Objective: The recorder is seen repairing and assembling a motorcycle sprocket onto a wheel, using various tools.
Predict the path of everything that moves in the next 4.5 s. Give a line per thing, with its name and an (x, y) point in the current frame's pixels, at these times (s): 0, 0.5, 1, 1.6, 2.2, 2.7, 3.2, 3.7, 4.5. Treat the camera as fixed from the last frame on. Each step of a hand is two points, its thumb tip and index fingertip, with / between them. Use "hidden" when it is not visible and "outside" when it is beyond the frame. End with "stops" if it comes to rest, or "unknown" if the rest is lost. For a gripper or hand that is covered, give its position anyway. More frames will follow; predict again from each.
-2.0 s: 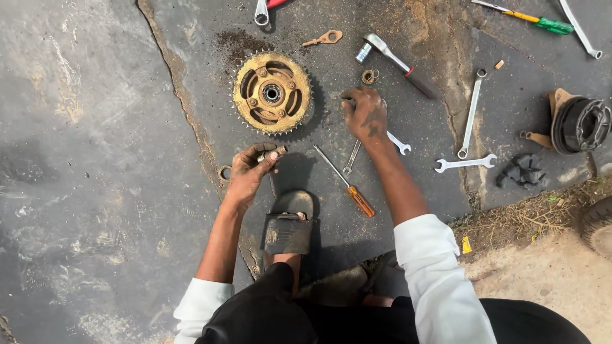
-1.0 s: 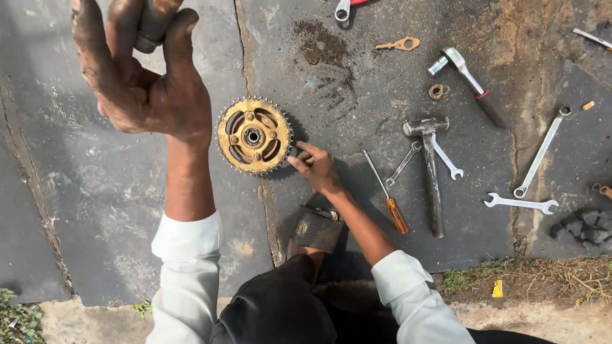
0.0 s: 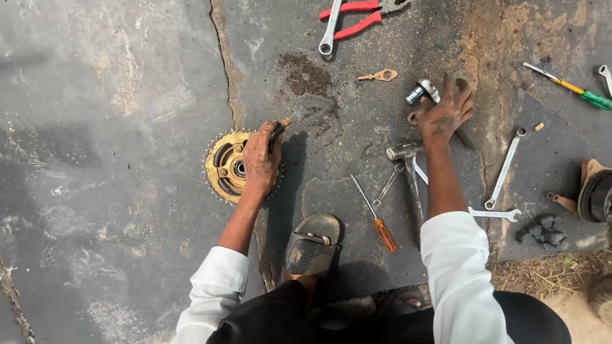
gold sprocket with hub: (239, 167) (239, 167) (239, 167) (239, 167) (259, 170) (254, 171) (258, 156) (341, 164) (360, 160)
short threaded axle sleeve: (278, 129) (252, 126) (328, 37) (337, 109) hidden hidden hidden hidden hidden
left hand: (280, 135)/(273, 125) (257, 125)/(248, 117) (336, 44)/(322, 28) (354, 124)/(339, 116) (280, 183)/(244, 160) (273, 184)/(246, 167) (253, 162)/(249, 147) (336, 162)/(334, 141) (346, 171)/(337, 150)
right hand: (422, 105)/(439, 82) (461, 137)/(469, 125) (465, 224)/(460, 210) (421, 182)/(440, 155) (407, 185)/(429, 163) (394, 173)/(407, 155) (303, 192)/(309, 185) (282, 211)/(275, 200) (360, 153)/(362, 142)

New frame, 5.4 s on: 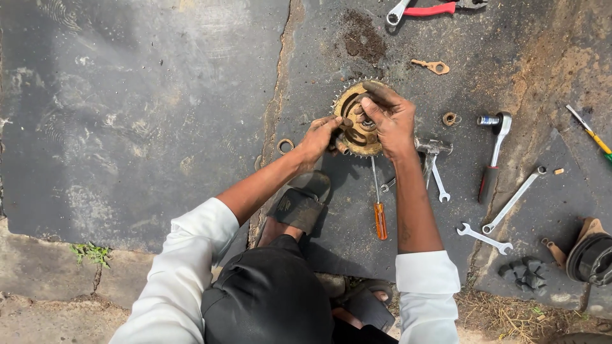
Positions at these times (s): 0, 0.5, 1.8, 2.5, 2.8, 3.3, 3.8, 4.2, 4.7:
short threaded axle sleeve: (339, 144) (331, 114) (322, 123) (290, 149) (319, 139) (368, 120) (363, 122) (359, 123) hidden
left hand: (343, 119)/(348, 125) (320, 109)/(331, 99) (313, 119)/(326, 111) (289, 167)/(289, 141) (313, 156)/(317, 130) (359, 131)/(354, 119) (360, 135)/(363, 113) (356, 131)/(353, 115) (360, 131)/(360, 107)
right hand: (364, 100)/(367, 85) (377, 128)/(381, 99) (469, 146)/(491, 137) (416, 145)/(428, 141) (359, 143)/(363, 134) (373, 135)/(381, 117) (368, 133)/(371, 120) (364, 135)/(367, 123) (410, 166)/(432, 165)

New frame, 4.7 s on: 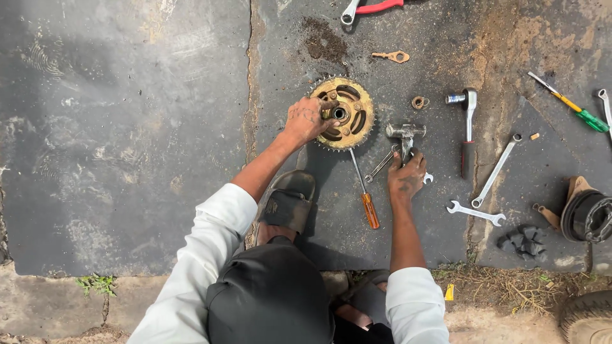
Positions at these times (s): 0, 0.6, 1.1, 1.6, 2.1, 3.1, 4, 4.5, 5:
gold sprocket with hub: (340, 114) (342, 114) (344, 108) (342, 112) (351, 108) (344, 105) (354, 108) (352, 111) (308, 111)
steel hammer: (406, 153) (353, 141) (363, 134) (351, 146) (366, 137) (360, 121) (432, 162) (432, 175) (432, 175)
left hand: (339, 124)/(336, 101) (338, 124)/(326, 108) (337, 123)/(323, 108) (327, 129)/(340, 103) (329, 125)/(338, 94) (330, 123)/(327, 88) (342, 133)/(353, 90) (340, 126)/(347, 102) (297, 131)/(284, 107)
right hand: (397, 155)/(418, 151) (353, 132)/(368, 119) (361, 130)/(374, 115) (348, 138)/(361, 126) (354, 131)/(368, 119) (356, 113)/(367, 98) (423, 158)/(439, 157) (385, 145)/(395, 142) (387, 147)/(396, 144)

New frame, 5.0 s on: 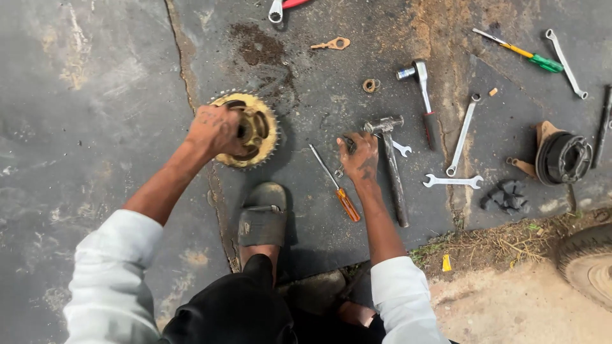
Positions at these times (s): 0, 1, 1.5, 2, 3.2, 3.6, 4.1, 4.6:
gold sprocket with hub: (241, 129) (176, 164) (176, 164) (176, 164) (189, 130) (187, 134) (179, 148) (202, 159)
short threaded axle sleeve: hidden (307, 134) (299, 146) (291, 151) (199, 118) (192, 117) (177, 125) (279, 132)
steel hammer: (392, 164) (392, 164) (392, 164) (392, 164) (392, 164) (392, 164) (393, 154) (368, 161)
large double ring spanner: (276, 11) (276, 11) (276, 11) hidden outside hidden hidden hidden
left hand: (248, 148)/(228, 128) (308, 130)/(308, 129) (301, 149)/(301, 140) (295, 154)/(292, 155) (203, 118)/(188, 114) (199, 116)/(184, 111) (186, 128)/(173, 127) (285, 136)/(277, 130)
right hand: (340, 140)/(348, 134) (317, 146)/(322, 129) (315, 146)/(313, 140) (304, 145)/(305, 151) (300, 4)/outside (306, 6)/outside (382, 164)/(402, 149) (373, 103)/(373, 84)

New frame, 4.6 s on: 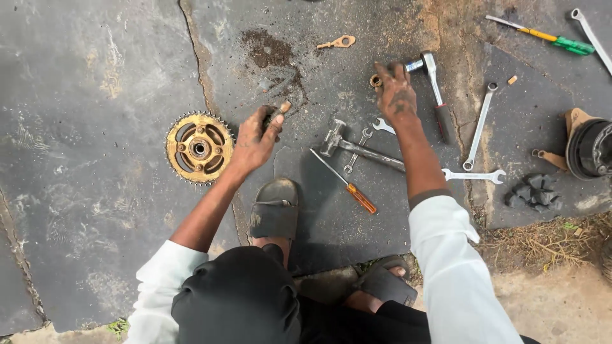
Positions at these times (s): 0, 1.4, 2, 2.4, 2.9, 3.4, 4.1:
short threaded axle sleeve: (277, 114) (316, 122) (282, 111) (292, 112) (302, 69) outside outside
rusty spacer bush: (377, 81) (340, 120) (309, 106) (317, 107) (352, 70) (337, 68) (334, 57)
left hand: (281, 116)/(276, 113) (335, 127)/(330, 125) (305, 112)/(302, 113) (319, 118)/(317, 114) (315, 77)/(301, 74) outside outside
right hand: (377, 89)/(377, 70) (343, 124)/(345, 118) (419, 98)/(417, 91) (381, 163)/(369, 141) (348, 80)/(357, 61) (332, 75)/(346, 74) (322, 67)/(342, 61)

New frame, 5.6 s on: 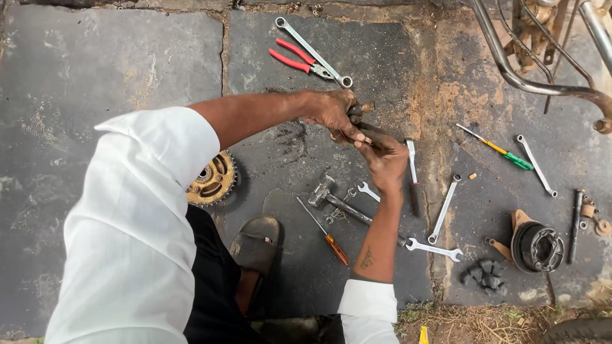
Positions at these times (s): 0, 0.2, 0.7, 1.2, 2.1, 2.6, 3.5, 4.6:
short threaded axle sleeve: (361, 109) (367, 137) (384, 173) (384, 174) (381, 175) stops
rusty hex nut: (366, 140) (392, 157) (399, 182) (394, 181) (390, 179) (393, 184) stops
left hand: (364, 137)/(356, 126) (379, 152)/(358, 153) (384, 179)/(381, 168) (387, 181)/(379, 176) (383, 180)/(376, 176) (374, 182)/(378, 176) (377, 185)/(379, 176) (377, 187)/(384, 176)
right hand: (355, 147)/(363, 127) (382, 156)/(389, 150) (396, 189)/(399, 176) (389, 188)/(398, 177) (386, 187)/(392, 175) (396, 185)/(387, 180) (379, 189)/(391, 178) (383, 190)/(390, 181)

